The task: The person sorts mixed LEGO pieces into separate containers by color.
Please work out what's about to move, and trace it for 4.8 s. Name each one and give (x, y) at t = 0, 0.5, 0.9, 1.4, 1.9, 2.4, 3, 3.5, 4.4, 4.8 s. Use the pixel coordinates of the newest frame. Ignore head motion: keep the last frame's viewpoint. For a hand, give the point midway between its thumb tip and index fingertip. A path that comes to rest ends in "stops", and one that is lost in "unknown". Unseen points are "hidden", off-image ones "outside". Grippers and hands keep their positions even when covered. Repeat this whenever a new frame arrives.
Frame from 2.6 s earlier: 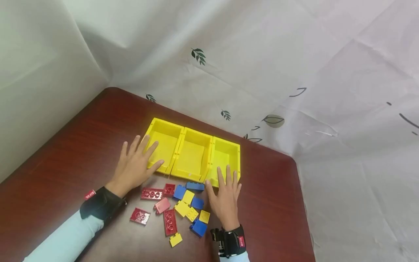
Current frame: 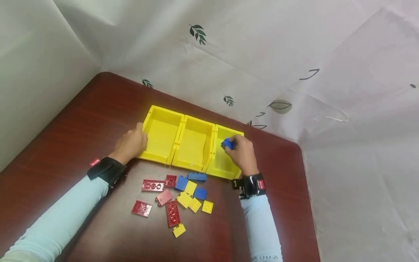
blue LEGO brick: (228, 144) (221, 138) (220, 140) stops
right hand: (228, 146) (220, 141) (219, 141) (219, 141) (219, 141) (222, 132) (184, 161) (163, 183) stops

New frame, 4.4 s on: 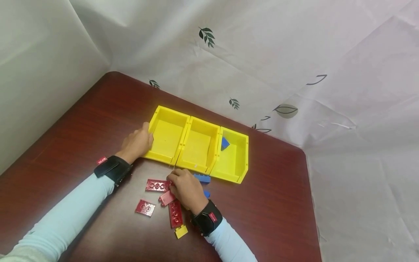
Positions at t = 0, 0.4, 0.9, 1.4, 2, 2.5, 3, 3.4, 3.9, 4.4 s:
small square red LEGO piece: hidden hidden (188, 156) (199, 130) (194, 134) stops
right hand: (166, 185) (166, 184) (183, 157) (195, 133) (191, 134) (191, 134) (192, 134) (192, 133) (192, 125) (163, 168)

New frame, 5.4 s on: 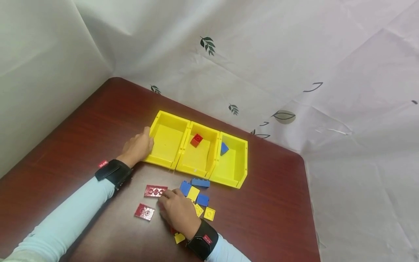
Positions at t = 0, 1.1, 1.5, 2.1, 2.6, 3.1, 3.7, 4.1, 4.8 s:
light red LEGO brick: hidden (175, 183) (195, 148) (191, 150) (191, 151) stops
right hand: (157, 209) (169, 185) (190, 149) (188, 152) (187, 152) (188, 152) (179, 156) (139, 207) (132, 231)

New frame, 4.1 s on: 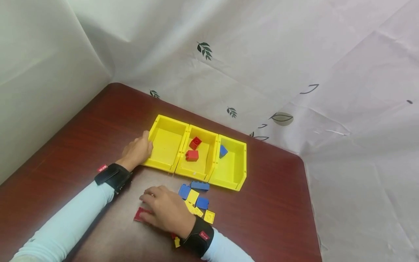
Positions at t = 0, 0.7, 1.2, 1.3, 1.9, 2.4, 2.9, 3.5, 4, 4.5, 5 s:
short red LEGO plate: (139, 215) (139, 217) (138, 218) (138, 218) (139, 215) (160, 177) (195, 142) (194, 143) (194, 143) (194, 143) (196, 146)
right hand: (138, 210) (131, 233) (130, 234) (130, 234) (132, 233) (155, 180) (190, 140) (192, 147) (191, 148) (191, 146) (172, 154)

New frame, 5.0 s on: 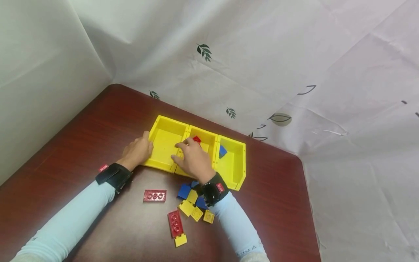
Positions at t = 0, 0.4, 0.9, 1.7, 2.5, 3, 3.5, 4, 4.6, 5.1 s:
long red LEGO plate: (155, 196) (155, 196) (149, 196) (147, 198) (167, 177) (193, 153) (195, 147) (195, 147) (195, 147) (197, 151)
right hand: (173, 153) (149, 186) (148, 200) (149, 201) (164, 181) (191, 157) (195, 153) (195, 152) (196, 150) (188, 152)

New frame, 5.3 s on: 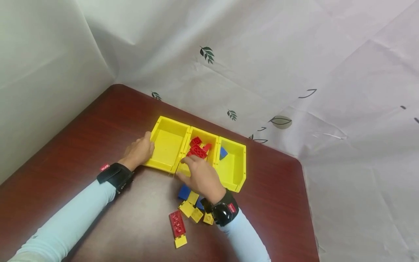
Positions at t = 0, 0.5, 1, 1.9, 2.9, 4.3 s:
long red LEGO plate: (177, 223) (177, 223) hidden hidden hidden (199, 145)
right hand: (179, 169) (162, 216) (171, 225) (174, 233) (171, 231) (193, 137)

